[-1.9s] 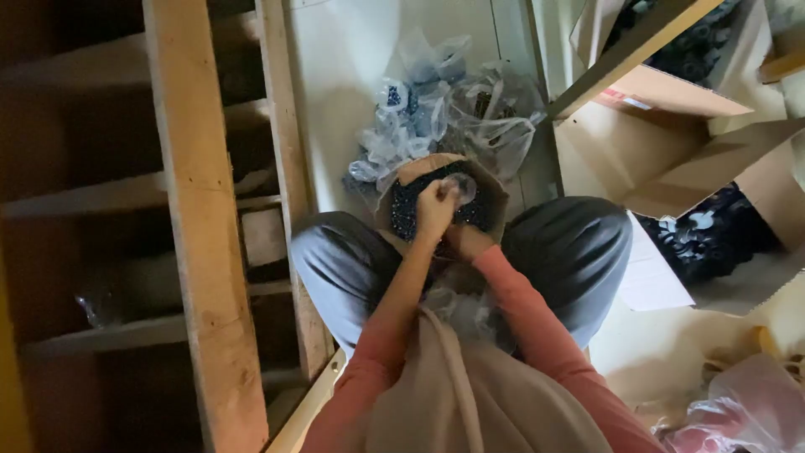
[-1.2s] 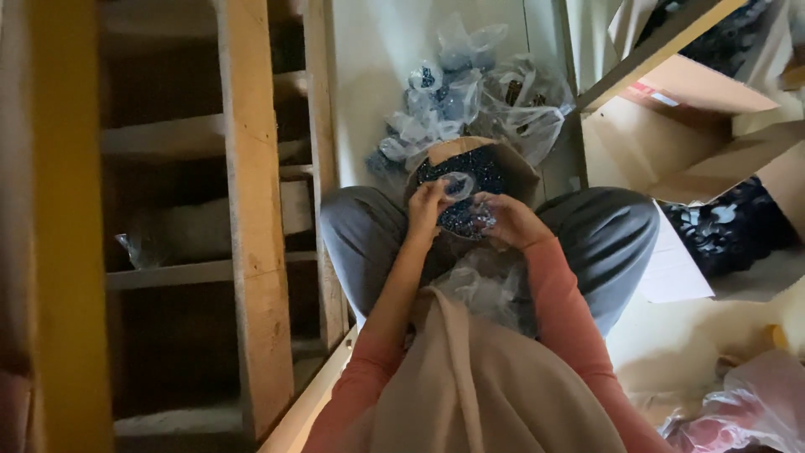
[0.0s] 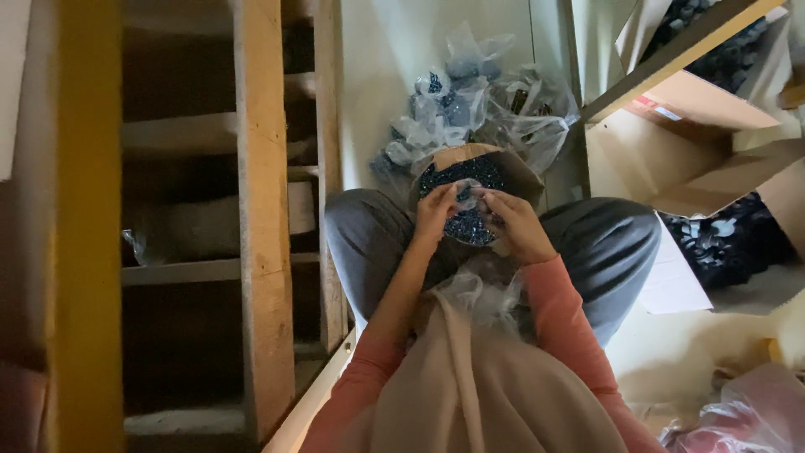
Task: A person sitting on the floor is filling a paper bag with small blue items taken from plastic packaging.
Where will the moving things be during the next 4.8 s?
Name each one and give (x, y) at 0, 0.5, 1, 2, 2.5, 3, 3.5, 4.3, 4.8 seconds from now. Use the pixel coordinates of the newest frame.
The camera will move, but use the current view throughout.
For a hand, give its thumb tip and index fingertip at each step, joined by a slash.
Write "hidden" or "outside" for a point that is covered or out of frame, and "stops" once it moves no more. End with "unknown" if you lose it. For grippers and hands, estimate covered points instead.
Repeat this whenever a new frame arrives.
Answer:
left hand: (455, 186)/(459, 186) (454, 187)/(457, 184) (454, 187)/(457, 187) (454, 186)/(457, 185) (451, 187)/(456, 186) (452, 187)/(456, 184) (454, 186)/(458, 183) (427, 181)/(431, 180) (458, 181)/(460, 176)
right hand: (488, 194)/(475, 190) (497, 200)/(493, 205) (485, 194)/(478, 184) (500, 204)/(491, 193) (466, 194)/(465, 182) (473, 186)/(459, 180) (489, 194)/(484, 176) (475, 189)/(470, 198) (480, 196)/(473, 199)

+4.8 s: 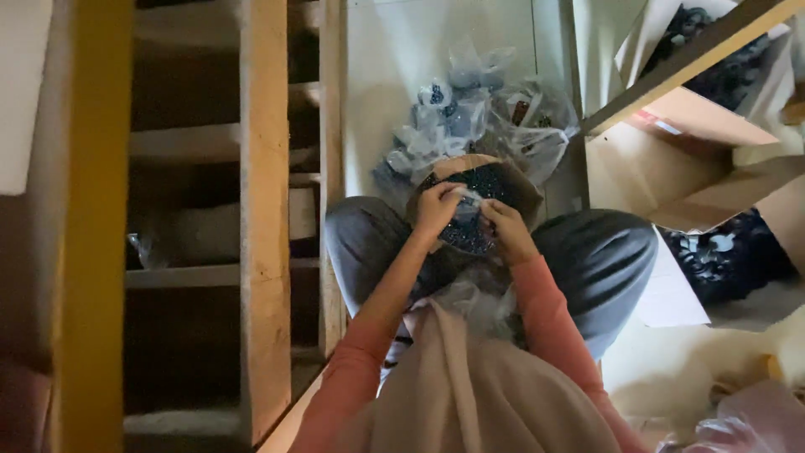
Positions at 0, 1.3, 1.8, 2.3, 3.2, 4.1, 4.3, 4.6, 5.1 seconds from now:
small clear plastic bag: (467, 201) (489, 172) (489, 172) (488, 184) (471, 207) (475, 209) stops
left hand: (460, 188)/(462, 183) (649, 270)/(610, 213) unknown
right hand: (482, 204)/(474, 206) (499, 204)/(496, 197) (496, 197)/(494, 194) (498, 181)/(497, 188) (495, 205)/(486, 197) (493, 210)/(486, 203) (491, 225)/(481, 209) (506, 217)/(499, 205) (500, 198)/(491, 204)

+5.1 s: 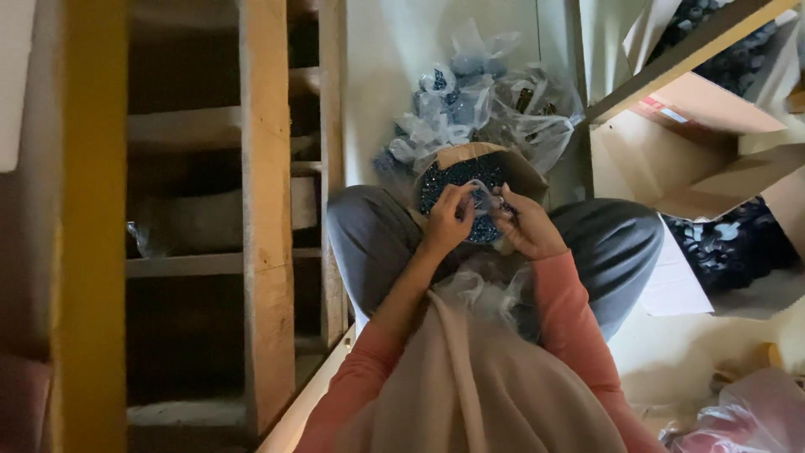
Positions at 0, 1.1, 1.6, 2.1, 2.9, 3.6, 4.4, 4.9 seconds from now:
right hand: (502, 187)/(492, 193) (504, 199)/(505, 200) (483, 194)/(481, 186) (511, 190)/(493, 187) (487, 196)/(485, 186) (506, 197)/(501, 198) (502, 201)/(492, 191) (485, 191)/(479, 184)

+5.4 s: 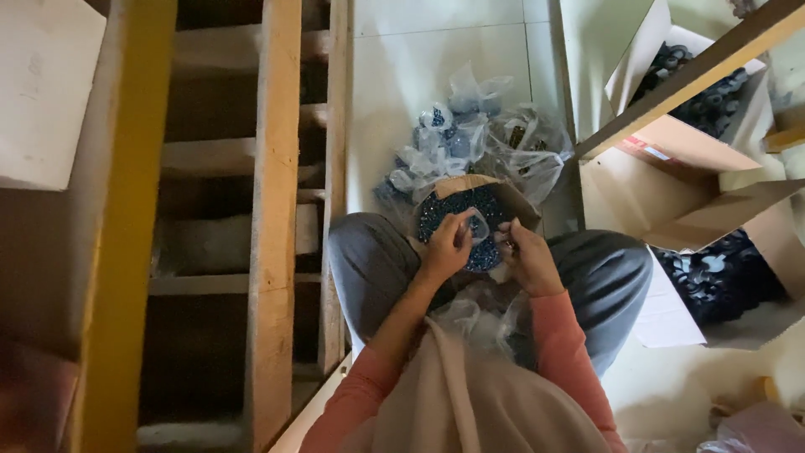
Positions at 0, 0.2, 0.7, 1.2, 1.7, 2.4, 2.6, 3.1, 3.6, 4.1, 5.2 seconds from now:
small clear plastic bag: (477, 225) (477, 227) (477, 226) (476, 228) (470, 224) (483, 201) (501, 117) (434, 103) (424, 92) stops
left hand: (467, 230)/(477, 211) (468, 230)/(476, 211) (467, 229)/(477, 209) (469, 231)/(475, 211) (466, 223)/(464, 212) (460, 186)/(465, 177) (468, 114)/(480, 107) (416, 88)/(417, 89) (402, 137)/(402, 123) (484, 315)/(483, 313) (419, 321)/(419, 321)
right hand: (512, 220)/(497, 225) (496, 218)/(486, 224) (499, 238)/(494, 213) (487, 225)/(482, 204) (473, 232)/(480, 228) (500, 193)/(505, 192) (519, 116)/(522, 114) (449, 88)/(452, 87) (507, 113)/(508, 108) (491, 303)/(488, 297) (488, 345)/(485, 333)

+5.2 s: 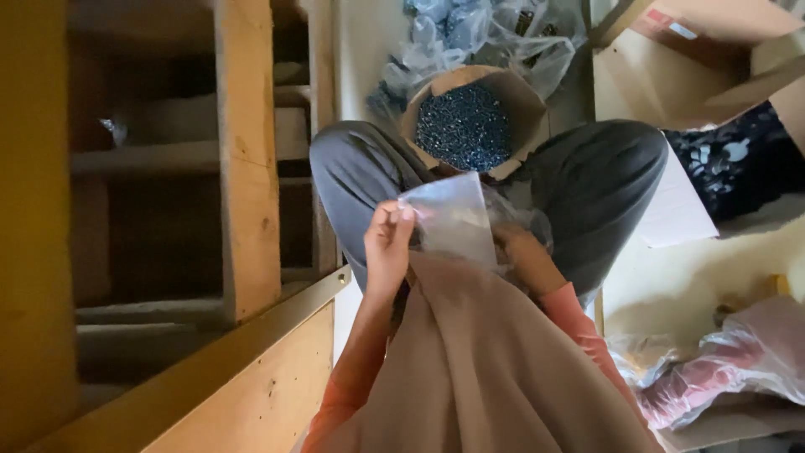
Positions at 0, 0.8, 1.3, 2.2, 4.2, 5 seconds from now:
small clear plastic bag: (450, 220) (467, 146) (473, 147) (469, 123) (462, 135) (441, 109)
left hand: (409, 210)/(409, 211) (454, 161)/(467, 161) (467, 140)/(466, 146) (456, 145)/(449, 122) (448, 149)/(449, 117) (426, 120)/(434, 126)
right hand: (485, 246)/(482, 235) (473, 154)/(478, 152) (492, 140)/(489, 132) (502, 141)/(502, 103) unknown

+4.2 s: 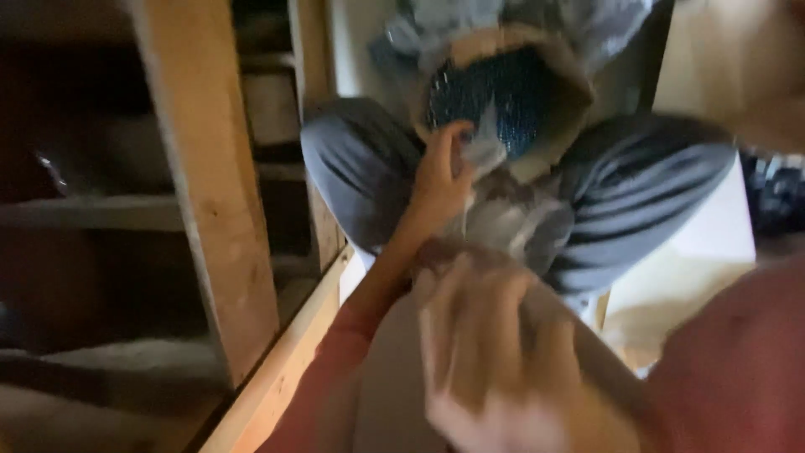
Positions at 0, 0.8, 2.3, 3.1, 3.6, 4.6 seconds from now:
small clear plastic bag: (483, 145) (460, 107) (451, 117) (467, 127) (464, 135) (462, 132)
left hand: (464, 160)/(469, 119) (439, 120)/(449, 130) (442, 128)/(450, 106) (452, 132)/(465, 110) (459, 138)/(467, 116) (459, 138)/(462, 112)

